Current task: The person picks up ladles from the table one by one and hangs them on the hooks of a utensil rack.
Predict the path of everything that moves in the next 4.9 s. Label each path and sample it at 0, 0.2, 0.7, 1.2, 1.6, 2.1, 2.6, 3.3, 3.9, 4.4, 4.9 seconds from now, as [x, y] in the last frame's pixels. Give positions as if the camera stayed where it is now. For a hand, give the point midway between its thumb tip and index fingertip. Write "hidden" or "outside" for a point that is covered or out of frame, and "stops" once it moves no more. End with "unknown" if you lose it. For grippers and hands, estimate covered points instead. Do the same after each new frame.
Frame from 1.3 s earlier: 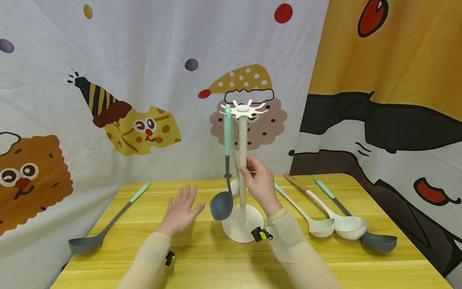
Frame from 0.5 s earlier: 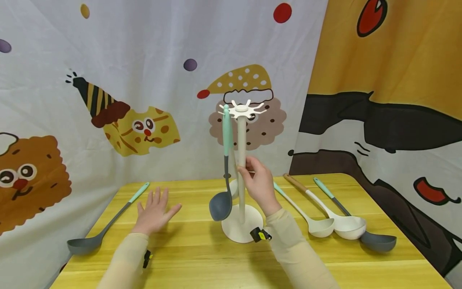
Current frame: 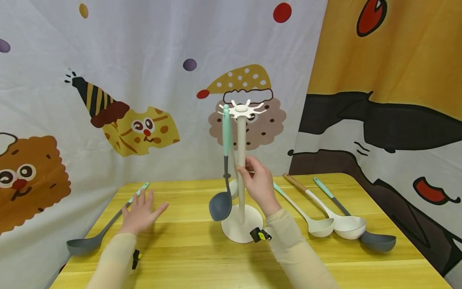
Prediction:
dark gray ladle with mint handle: [111, 222] [111, 222] [111, 222] [111, 222] [111, 222] [111, 222] [118, 213] [120, 218] [129, 212] [138, 206] [147, 201]
left hand: [159, 198] [155, 198] [141, 200] [138, 200] [131, 204] [126, 210] [119, 221] [116, 225] [127, 218] [139, 210] [149, 205]

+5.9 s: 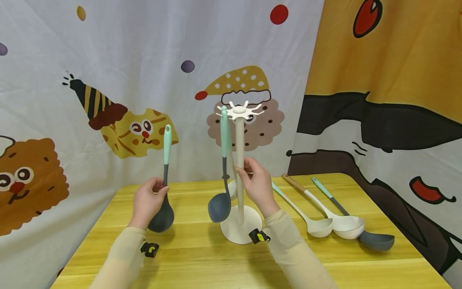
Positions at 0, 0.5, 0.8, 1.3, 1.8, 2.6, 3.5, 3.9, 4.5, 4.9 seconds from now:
dark gray ladle with mint handle: [165, 179] [176, 172] [182, 171] [196, 169] [209, 172] [222, 176] [229, 178] stops
left hand: [167, 186] [179, 181] [185, 182] [200, 183] [213, 186] [225, 191] [232, 194] [234, 194] [221, 192] [210, 192]

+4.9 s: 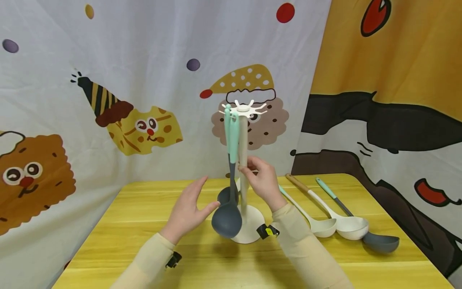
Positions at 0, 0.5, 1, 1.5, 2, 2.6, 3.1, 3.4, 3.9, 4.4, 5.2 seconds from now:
dark gray ladle with mint handle: [232, 174] [224, 172] [220, 166] stops
left hand: [214, 190] [204, 189] [199, 186] [195, 173] [193, 145] [201, 131] [208, 115] [214, 108] [221, 104] stops

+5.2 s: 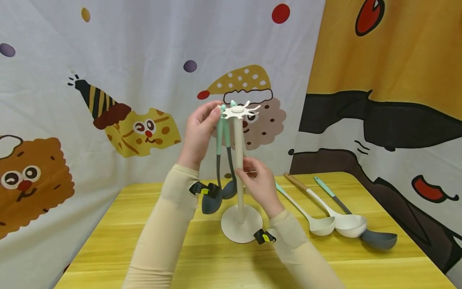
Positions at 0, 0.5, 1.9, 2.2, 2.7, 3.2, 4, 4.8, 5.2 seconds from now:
cream ladle with mint handle: [302, 210] [302, 210] [302, 210] [302, 210] [302, 210] [302, 210] [284, 195] [284, 190] [283, 182]
right hand: [238, 166] [248, 168] [264, 179] [269, 182] [275, 188] [282, 199] [293, 201] [289, 193] [285, 182]

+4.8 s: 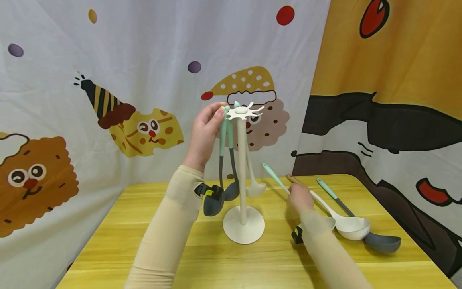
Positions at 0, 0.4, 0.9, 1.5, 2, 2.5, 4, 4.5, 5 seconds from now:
cream ladle with mint handle: [288, 191] [287, 183] [283, 174] [280, 163] [281, 155] [280, 153] [268, 158] [264, 160] [262, 160]
right hand: [291, 195] [288, 184] [284, 173] [280, 163] [281, 156] [280, 154] [268, 162] [264, 164] [261, 164]

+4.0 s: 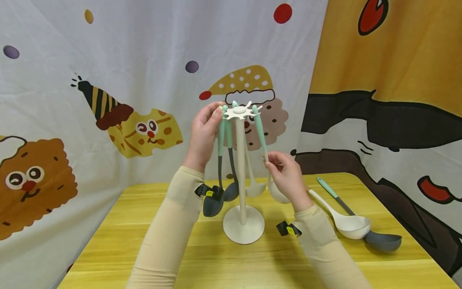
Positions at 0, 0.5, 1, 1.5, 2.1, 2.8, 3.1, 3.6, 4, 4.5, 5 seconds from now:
right hand: [267, 161] [263, 163] [260, 163] [261, 165] [263, 173] [271, 181] [275, 185] [281, 192] [288, 192] [291, 192] [300, 191]

